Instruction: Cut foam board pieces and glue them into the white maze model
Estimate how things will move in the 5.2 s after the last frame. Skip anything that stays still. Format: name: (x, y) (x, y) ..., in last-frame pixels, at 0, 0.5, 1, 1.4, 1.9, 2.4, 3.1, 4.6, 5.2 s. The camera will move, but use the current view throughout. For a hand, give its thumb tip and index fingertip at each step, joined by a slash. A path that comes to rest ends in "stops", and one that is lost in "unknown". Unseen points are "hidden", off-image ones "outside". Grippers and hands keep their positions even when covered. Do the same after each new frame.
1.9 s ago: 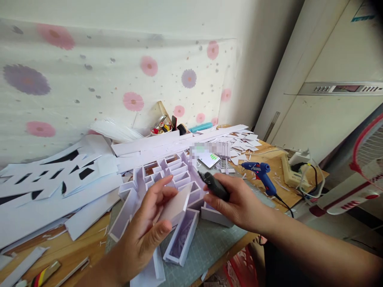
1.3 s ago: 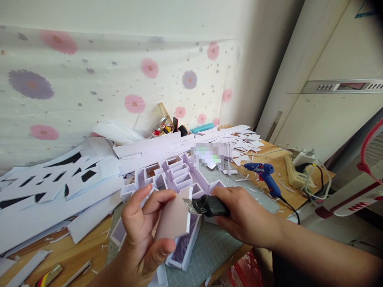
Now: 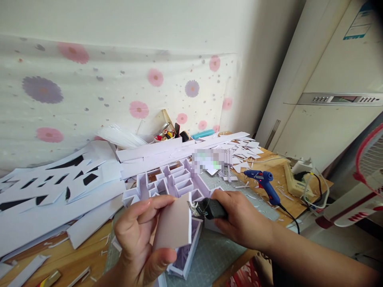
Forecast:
small white foam board piece: (175, 224) (180, 214) (185, 227) (173, 221) (175, 228) (174, 219) (178, 234) (181, 223) (174, 217)
black utility knife: (212, 209) (216, 195) (212, 202) (213, 210) (215, 206) (211, 215) (216, 192) (214, 194) (218, 223)
left hand: (166, 250)/(146, 206) (179, 227)/(168, 203) (167, 214)/(179, 194) (173, 235)/(166, 186) (174, 255)/(157, 193) (177, 241)/(159, 193) (170, 268)/(158, 203) (185, 264)/(168, 188) (181, 244)/(157, 186)
right hand: (217, 220)/(215, 214) (202, 223)/(207, 218) (205, 221)/(205, 217) (212, 220)/(215, 222) (217, 216)/(219, 214) (218, 227)/(216, 225) (214, 202)/(221, 204) (200, 215)/(202, 213) (220, 229)/(219, 230)

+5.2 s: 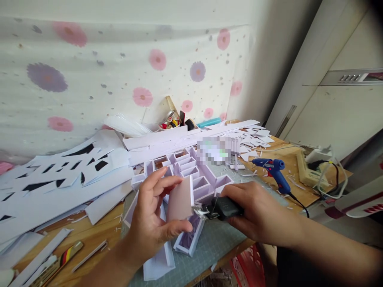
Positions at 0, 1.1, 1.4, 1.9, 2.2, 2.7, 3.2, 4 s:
small white foam board piece: (180, 200) (183, 211) (187, 223) (179, 199) (181, 205) (178, 200) (179, 198) (174, 179)
black utility knife: (224, 208) (221, 204) (222, 184) (221, 203) (212, 198) (211, 210) (211, 209) (240, 167)
left hand: (187, 225)/(162, 170) (186, 243)/(163, 183) (186, 261)/(161, 186) (184, 223)/(162, 174) (184, 229)/(165, 176) (183, 223)/(162, 174) (185, 222)/(162, 175) (173, 189)/(165, 170)
right hand: (226, 214)/(225, 214) (230, 202)/(222, 203) (228, 190)/(227, 189) (221, 205)/(226, 219) (209, 198)/(224, 215) (209, 210)/(224, 226) (207, 209)/(224, 225) (238, 174)/(236, 177)

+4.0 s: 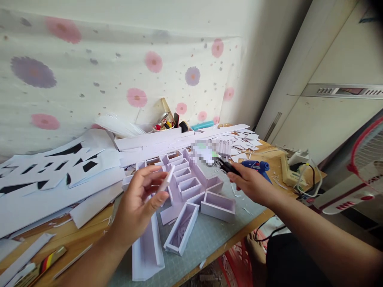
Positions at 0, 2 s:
black utility knife: (230, 168) (225, 185)
blue hot glue gun: (259, 168) (281, 151)
left hand: (165, 189)/(158, 171) (161, 178)/(150, 164)
right hand: (227, 175)/(226, 178) (263, 164)/(262, 161)

